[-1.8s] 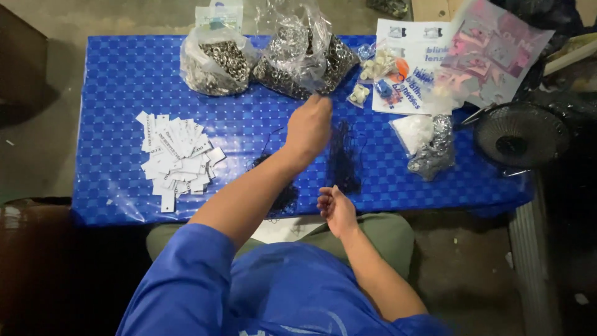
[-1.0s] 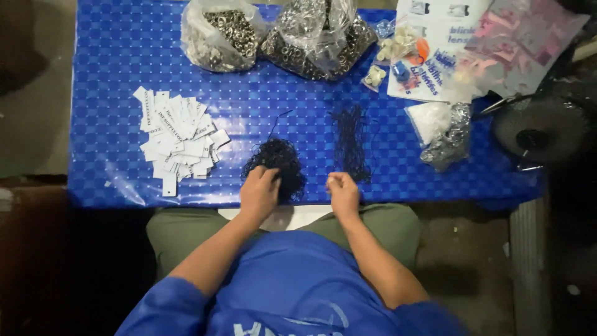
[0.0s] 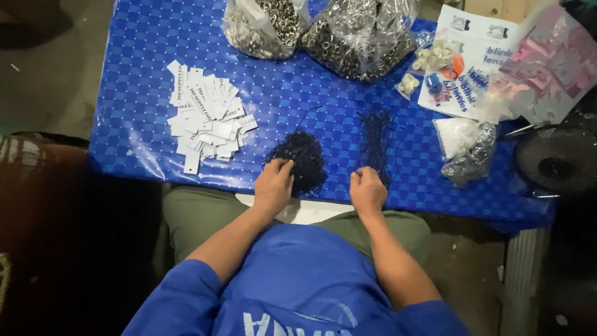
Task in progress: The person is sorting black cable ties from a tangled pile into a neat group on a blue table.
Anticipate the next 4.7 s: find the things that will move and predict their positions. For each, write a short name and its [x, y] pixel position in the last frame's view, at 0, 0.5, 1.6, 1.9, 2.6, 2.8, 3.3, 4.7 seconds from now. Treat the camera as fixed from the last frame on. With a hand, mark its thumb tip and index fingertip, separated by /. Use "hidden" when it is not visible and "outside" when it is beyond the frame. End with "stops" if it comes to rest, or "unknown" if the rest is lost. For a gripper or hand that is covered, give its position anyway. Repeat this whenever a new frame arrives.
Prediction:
thin black cable tie: hidden hidden hidden hidden [291, 167] [293, 167] [298, 160] [301, 177]
left hand: [291, 176]/[291, 163] [294, 166]/[295, 157] [274, 154]/[272, 146] [275, 175]/[271, 170] [282, 168]/[284, 163] [290, 167]/[293, 162] [290, 161]/[291, 155] [299, 172]/[294, 178]
right hand: [355, 175]/[358, 176] [323, 176]/[323, 176] [305, 186]/[304, 169] [305, 187]/[304, 168] [305, 176]/[304, 163] [297, 175]/[295, 158] [305, 160]/[302, 161] [302, 166]/[295, 169]

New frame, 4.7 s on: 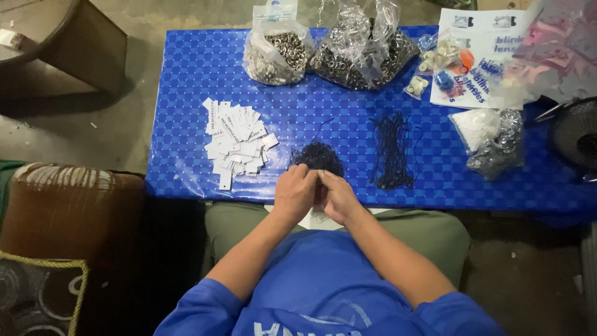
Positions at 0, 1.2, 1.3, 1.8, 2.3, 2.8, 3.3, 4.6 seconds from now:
thin black cable tie: [317, 182] [345, 172] [348, 171] [369, 167] [401, 153] [396, 136] hidden hidden
left hand: [313, 176]/[310, 182] [275, 194]/[278, 200] [278, 195]/[281, 199] [321, 205]/[323, 204] [314, 191]/[312, 176] [307, 192]/[305, 179] [309, 189]/[306, 176] [312, 174]/[310, 167]
right hand: [319, 173]/[313, 175] [353, 163]/[348, 164] [356, 161]/[352, 162] [374, 164]/[366, 167] [410, 164]/[405, 171] [400, 123]/[401, 117] [361, 184]/[361, 178] [323, 187]/[320, 175]

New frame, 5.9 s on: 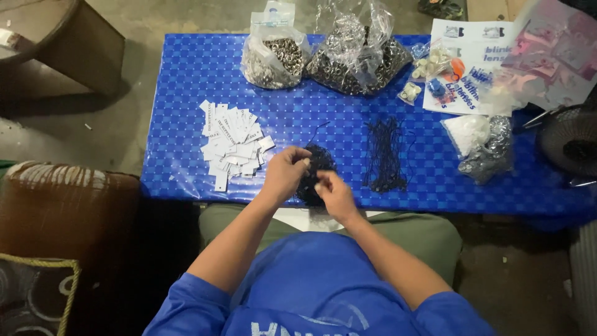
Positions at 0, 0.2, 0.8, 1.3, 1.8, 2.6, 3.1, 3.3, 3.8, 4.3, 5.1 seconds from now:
thin black cable tie: [312, 170] [311, 171] [300, 182] [340, 175] [388, 149] hidden hidden hidden hidden hidden hidden
left hand: [306, 161]/[309, 155] [311, 167]/[313, 161] [294, 174]/[297, 167] [341, 164]/[343, 159] [386, 138]/[386, 137] [306, 178]/[305, 172] [311, 181]/[309, 176] [309, 170]/[307, 168] [314, 170]/[313, 167] [305, 172]/[305, 163] [310, 170]/[312, 167]
right hand: [318, 185]/[318, 173] [316, 170]/[307, 163] [306, 182]/[303, 178] [342, 189]/[339, 187] [340, 200]/[342, 200] [343, 189]/[342, 184] [326, 203]/[321, 188] [325, 200]/[322, 186] [323, 170]/[321, 163] [328, 167]/[326, 168] [326, 168]/[308, 172]

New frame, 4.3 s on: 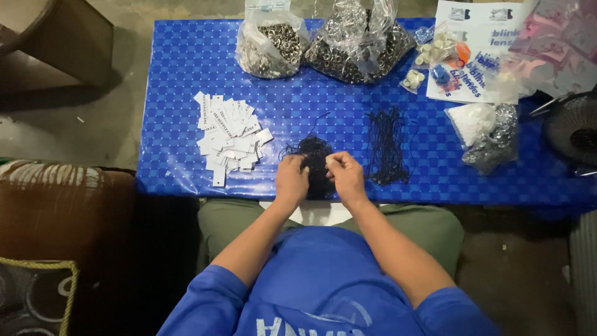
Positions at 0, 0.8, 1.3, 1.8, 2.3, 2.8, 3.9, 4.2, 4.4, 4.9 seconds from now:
thin black cable tie: [320, 166] [315, 170] [310, 168] [308, 168] [331, 164] [367, 144] hidden hidden hidden hidden
left hand: [306, 168]/[305, 158] [311, 165]/[313, 162] [304, 157]/[308, 152] [302, 157]/[307, 147] [329, 165]/[329, 154] [337, 170]/[335, 156] [313, 178]/[311, 168] [314, 182]/[312, 163] [310, 188]/[312, 167] [302, 177]/[306, 165]
right hand: [330, 162]/[327, 163] [327, 163]/[309, 167] [330, 164]/[312, 167] [328, 166]/[317, 166] [335, 162]/[329, 156] [365, 136]/[364, 137] [372, 178]/[375, 177] [363, 173]/[365, 172] [340, 183]/[342, 172] [340, 172]/[339, 170]

